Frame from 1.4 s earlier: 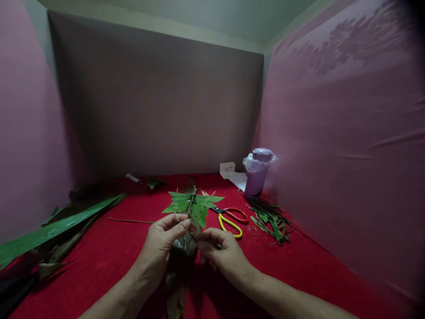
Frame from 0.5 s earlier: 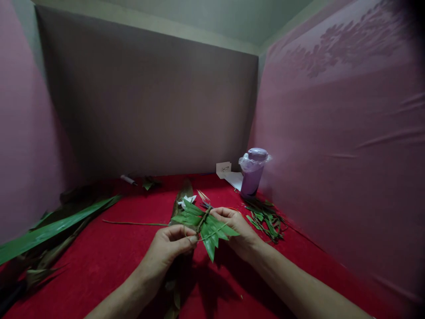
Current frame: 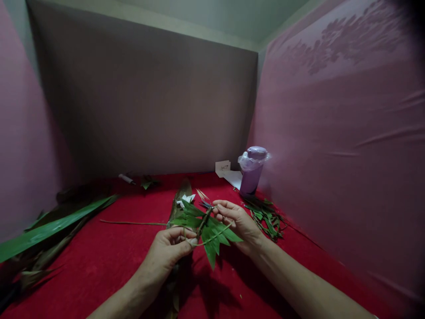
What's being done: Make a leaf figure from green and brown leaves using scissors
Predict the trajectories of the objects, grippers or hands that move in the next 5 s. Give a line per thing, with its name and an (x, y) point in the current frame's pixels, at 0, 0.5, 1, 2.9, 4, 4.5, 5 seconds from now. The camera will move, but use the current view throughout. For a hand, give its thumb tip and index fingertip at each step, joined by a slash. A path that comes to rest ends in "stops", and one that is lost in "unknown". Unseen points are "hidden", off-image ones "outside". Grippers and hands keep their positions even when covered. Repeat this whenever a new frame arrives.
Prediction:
green leaf figure with thin stems: (205, 222) (204, 221) (203, 220) (201, 219) (198, 217) (197, 218) (196, 215)
left hand: (201, 240)/(198, 240) (200, 239)/(197, 240) (198, 239)/(194, 241) (196, 232)/(194, 234) (195, 231)/(191, 233) (194, 231)/(192, 232) (192, 229)/(189, 232)
right hand: (217, 207)/(215, 203) (223, 201)/(223, 196) (222, 205)/(221, 195) (223, 201)/(222, 201) (222, 221)/(206, 206) (217, 233)/(202, 211) (227, 229)/(210, 216)

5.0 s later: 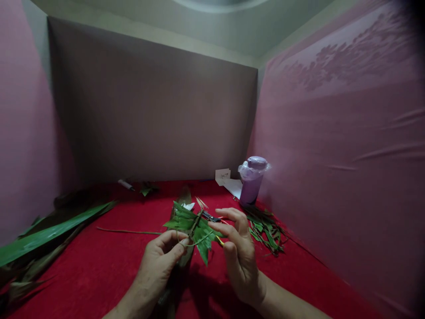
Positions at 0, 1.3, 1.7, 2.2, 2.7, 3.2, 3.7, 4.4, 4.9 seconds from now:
green leaf figure with thin stems: (196, 225) (195, 224) (194, 224) (197, 225) (199, 233) (192, 243) (192, 243) (193, 249) (193, 250)
left hand: (192, 240)/(188, 243) (190, 239)/(187, 241) (190, 237)/(187, 242) (193, 241)/(191, 241) (191, 242)/(190, 224) (186, 234)/(186, 234) (188, 235)/(186, 234) (189, 239)/(187, 236) (190, 240)/(189, 238)
right hand: (228, 242)/(211, 227) (222, 220)/(212, 214) (219, 225)/(206, 216) (208, 231)/(198, 227) (208, 229)/(205, 232) (201, 240)/(197, 245) (201, 241)/(197, 246) (204, 250)/(201, 258) (202, 251)/(196, 259)

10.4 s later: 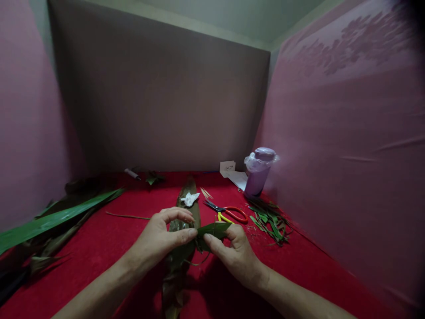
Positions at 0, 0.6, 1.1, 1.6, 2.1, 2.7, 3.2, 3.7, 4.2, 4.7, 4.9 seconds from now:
green leaf figure with thin stems: (199, 235) (197, 235) (198, 234) (201, 228) (203, 221) (192, 209) (184, 204) (184, 202) (187, 202) (194, 205) (199, 210)
left hand: (196, 230)/(194, 226) (195, 228)/(194, 234) (196, 230)/(192, 234) (188, 211)/(190, 213) (193, 224)/(194, 226) (182, 214)/(176, 216) (176, 209)/(169, 215) (177, 209)/(170, 214) (177, 211)/(171, 214) (186, 218)/(182, 218) (193, 223)/(193, 223)
right hand: (207, 236)/(198, 243) (207, 235)/(199, 243) (207, 235)/(199, 241) (209, 224)/(207, 230) (213, 215)/(215, 226) (221, 206)/(209, 215) (210, 218)/(210, 219) (213, 214)/(211, 213) (218, 216)/(218, 217) (204, 231)/(203, 237) (207, 224)/(210, 242)

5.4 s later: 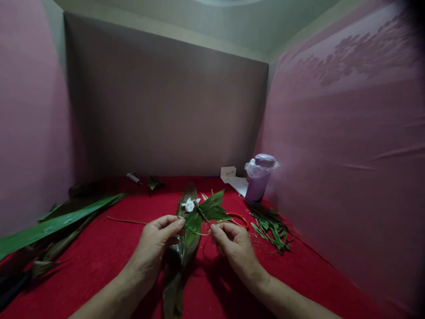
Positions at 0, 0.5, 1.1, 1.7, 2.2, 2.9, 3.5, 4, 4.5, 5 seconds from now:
green leaf figure with thin stems: (201, 214) (198, 217) (199, 217) (195, 226) (196, 224) (205, 233) (204, 230) (202, 225) (204, 229) (205, 229)
left hand: (187, 220)/(184, 226) (190, 225)/(189, 231) (185, 217)/(183, 216) (189, 225)/(188, 219) (188, 225)/(188, 221) (194, 234)/(197, 231) (192, 231)/(194, 228) (188, 228)/(192, 226) (190, 231)/(196, 229) (191, 232)/(197, 230)
right hand: (212, 225)/(212, 241) (210, 227)/(210, 241) (212, 222)/(215, 238) (210, 228)/(214, 245) (218, 216)/(216, 235) (219, 216)/(211, 228) (216, 222)/(212, 231) (226, 221)/(225, 224) (221, 229)/(214, 228) (223, 227)/(216, 227)

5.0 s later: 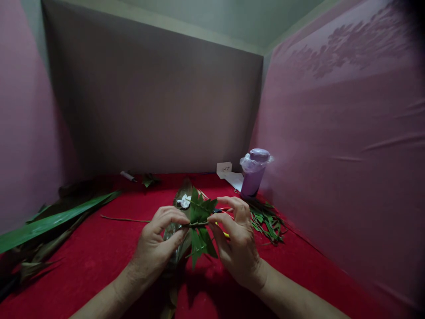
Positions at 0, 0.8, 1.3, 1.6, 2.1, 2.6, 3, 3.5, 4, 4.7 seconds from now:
green leaf figure with thin stems: (199, 224) (192, 217) (189, 212) (195, 217) (198, 221) (200, 219) (199, 220) (193, 230) stops
left hand: (184, 227)/(190, 225) (182, 220)/(181, 216) (179, 216)/(177, 211) (182, 222)/(183, 217) (185, 224)/(186, 222) (186, 225)/(186, 218) (191, 226)/(185, 214) (196, 230)/(197, 222) (194, 230)/(192, 224) (194, 230)/(190, 222)
right hand: (216, 222)/(210, 222) (221, 216)/(216, 220) (211, 216)/(210, 211) (206, 221)/(205, 217) (210, 217)/(211, 223) (211, 216)/(211, 222) (210, 217)/(211, 222) (204, 227)/(206, 231) (202, 228)/(203, 232) (203, 226)/(203, 232)

